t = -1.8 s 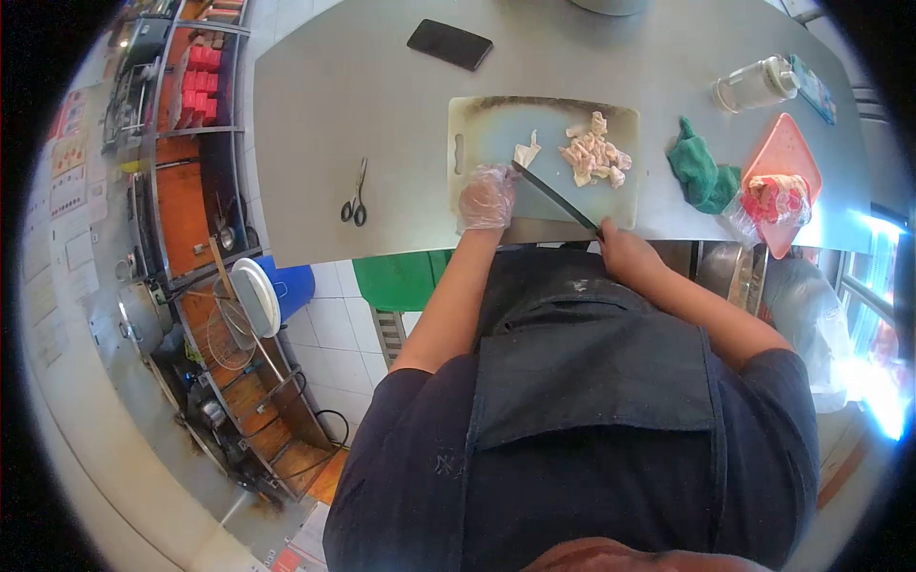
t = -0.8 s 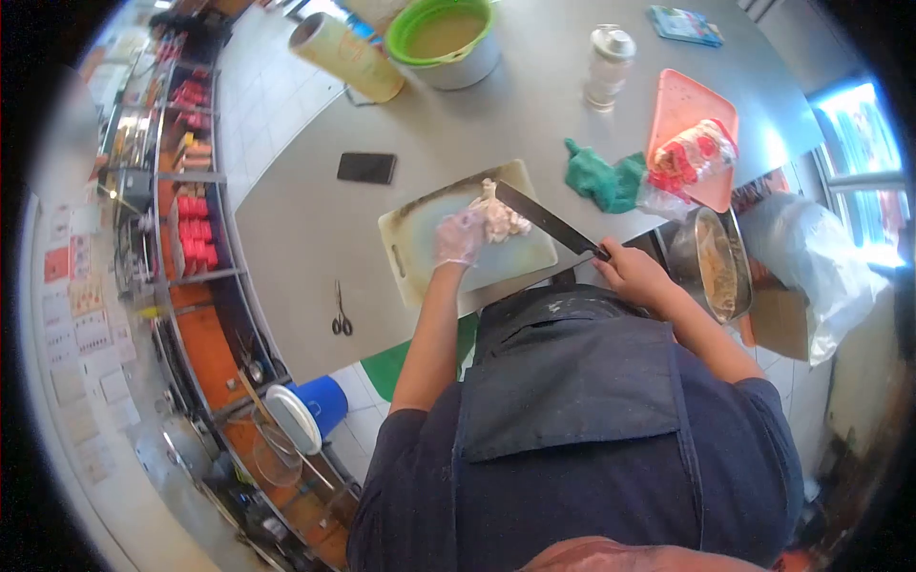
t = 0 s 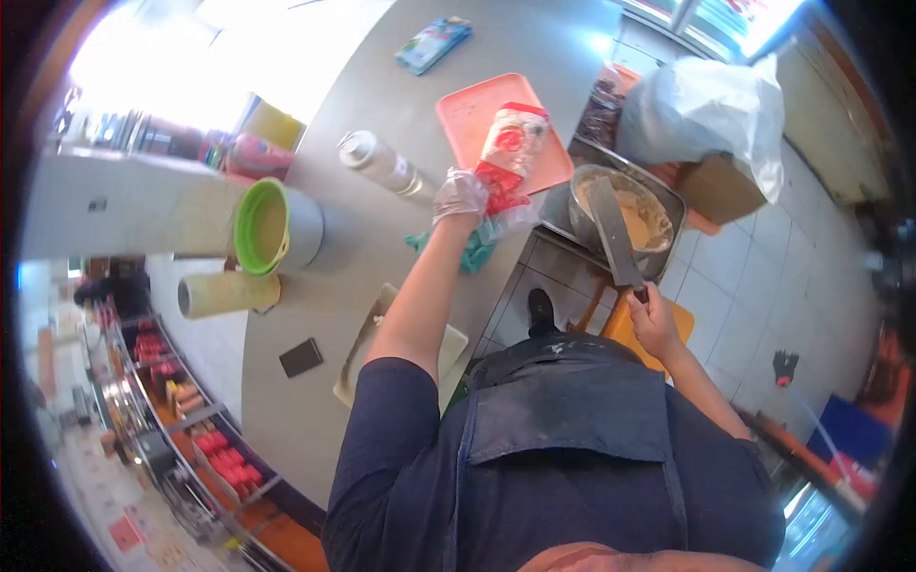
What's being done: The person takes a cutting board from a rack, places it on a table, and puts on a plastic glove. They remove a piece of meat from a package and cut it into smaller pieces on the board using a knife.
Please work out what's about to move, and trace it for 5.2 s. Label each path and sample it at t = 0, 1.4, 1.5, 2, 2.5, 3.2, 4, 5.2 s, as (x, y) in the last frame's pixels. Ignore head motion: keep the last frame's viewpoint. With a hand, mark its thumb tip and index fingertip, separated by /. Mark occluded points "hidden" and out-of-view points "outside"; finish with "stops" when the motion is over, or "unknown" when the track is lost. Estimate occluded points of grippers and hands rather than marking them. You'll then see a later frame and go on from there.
large kitchen knife: (618, 243) (452, 258) (445, 274) (402, 373) (408, 372) (400, 384) (393, 400) (414, 390)
pale raw meat strip: hidden (388, 373) (388, 373) (387, 379) (374, 385) (386, 401) (372, 411) (387, 394)
left hand: (480, 180)/(470, 181) (369, 393)/(367, 391) (363, 395)/(361, 394) (385, 381)/(382, 385) (379, 387)/(376, 381) (381, 405)/(379, 406) (370, 410)/(367, 407) (380, 407)/(382, 409)
right hand: (630, 301)/(633, 291) (490, 298)/(497, 289) (485, 313)/(491, 303) (440, 397)/(447, 381) (440, 396)/(449, 383) (433, 410)/(443, 399) (428, 419)/(435, 405) (447, 412)/(456, 399)

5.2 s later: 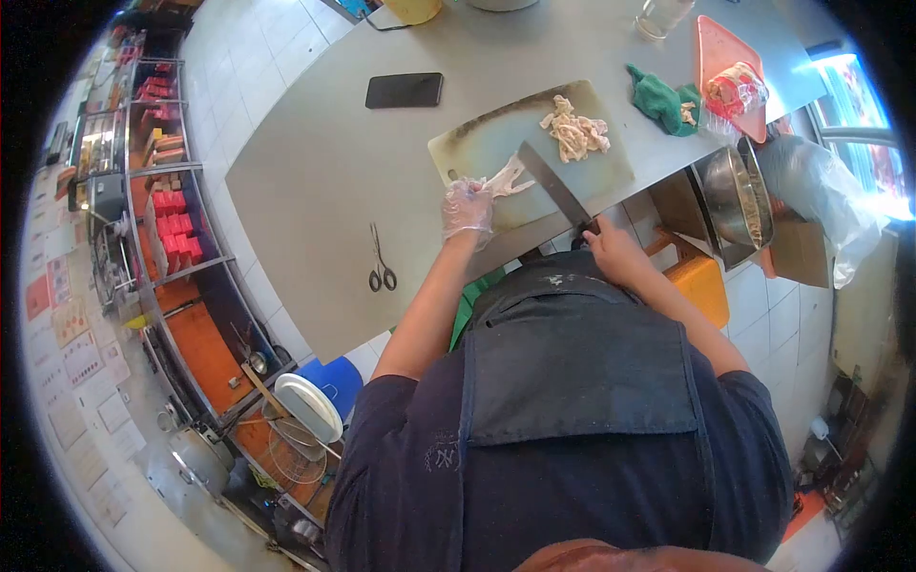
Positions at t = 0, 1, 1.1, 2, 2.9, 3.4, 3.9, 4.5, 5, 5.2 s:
large kitchen knife: (560, 190) (581, 164) (589, 151) (532, 163) (521, 157) (544, 179) (548, 163) (550, 162) (554, 162) (574, 153)
pale raw meat strip: (504, 180) (503, 185) (515, 169) (525, 157) (524, 160) (513, 160) (496, 182) (492, 190) (498, 185) (519, 160)
left hand: (486, 189)/(480, 194) (514, 196)/(500, 194) (522, 177)/(510, 177) (524, 174)/(518, 170) (522, 178)/(522, 167) (508, 169)/(502, 170) (476, 188)/(471, 181) (476, 203)/(470, 208) (502, 183)/(489, 190) (523, 159)/(517, 158)
right hand: (589, 232)/(598, 227) (606, 218)/(614, 214) (609, 211)/(617, 208) (562, 204)/(571, 203) (561, 205)/(568, 200) (580, 223)/(590, 217) (578, 211)/(588, 205) (575, 211)/(586, 208) (579, 217)/(588, 214) (595, 212)/(603, 209)

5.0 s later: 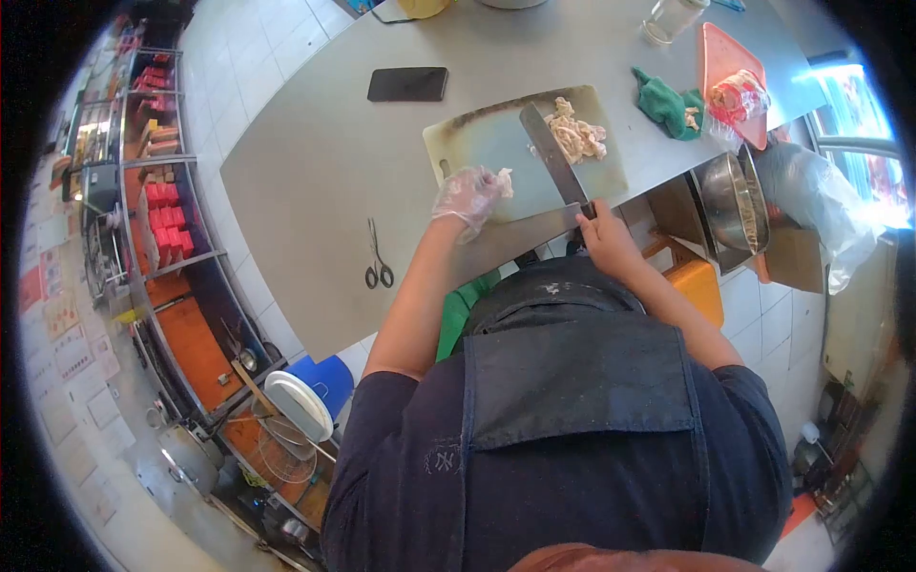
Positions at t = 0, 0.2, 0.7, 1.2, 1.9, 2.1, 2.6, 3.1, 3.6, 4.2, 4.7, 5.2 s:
large kitchen knife: (558, 162) (579, 153) (552, 174) (522, 182) (560, 203) (613, 219) (727, 170) (749, 148) (653, 128) (534, 178) (512, 168) (542, 188)
pale raw meat strip: (501, 183) (524, 158) (520, 178) (517, 174) (525, 170) (548, 157) hidden hidden hidden hidden hidden hidden
small raw meat piece: (691, 117) (691, 117) (691, 117) (691, 117) (691, 117) (691, 117) (692, 117) (690, 111) (529, 136) (506, 169) (511, 166) (520, 176)
left hand: (505, 181)/(491, 188) (528, 157)/(522, 156) (499, 188)/(486, 180) (511, 185)/(501, 186) (517, 192)/(516, 186) (552, 173)/(551, 168) (701, 122)/(690, 117) (708, 106)/(701, 111) (539, 130)/(539, 129) (511, 181)/(505, 172) (509, 189)/(515, 181) (522, 198)/(518, 196)
right hand: (582, 218)/(590, 215) (598, 213)/(606, 210) (582, 226)/(589, 220) (562, 225)/(567, 221) (602, 241)/(607, 232) (643, 264)/(651, 256) (737, 224)/(739, 218) (755, 201)/(755, 197) (684, 189)/(684, 180) (571, 220)/(581, 216) (553, 211)/(561, 203) (583, 230)/(590, 221)

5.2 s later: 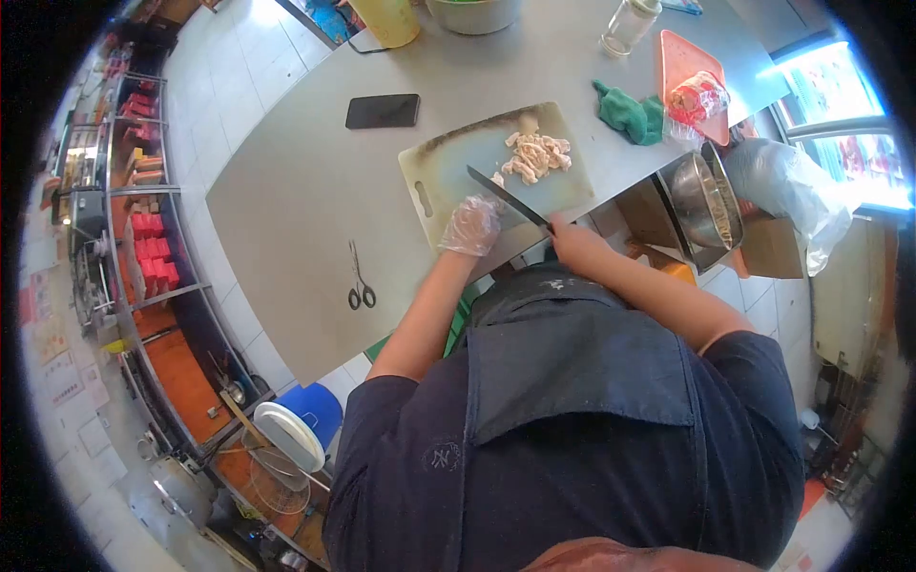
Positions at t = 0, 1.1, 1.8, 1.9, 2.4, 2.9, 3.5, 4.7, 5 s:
large kitchen knife: (512, 202) (539, 195) (594, 226) (606, 230) (691, 180) (746, 173) (750, 172) (732, 139) (706, 130)
small raw meat piece: (492, 193) (511, 205) (489, 199) (488, 195) hidden hidden hidden hidden hidden
long raw meat strip: hidden hidden hidden hidden hidden hidden hidden (719, 58) (622, 52)
left hand: (495, 212)/(491, 211) (519, 209)/(508, 215) (491, 191)/(482, 192) (496, 186)/(486, 188) (565, 118)/(548, 120) (715, 117)/(708, 105) (693, 96)/(684, 92) (707, 55)/(710, 60) (624, 62)/(629, 63)
right hand: (554, 238)/(561, 230) (583, 214)/(584, 207) (637, 255)/(642, 246) (648, 259)/(652, 250) (716, 226)/(718, 221) (751, 215)/(753, 214) (750, 211)/(750, 213) (738, 181)/(737, 183) (721, 176)/(719, 175)

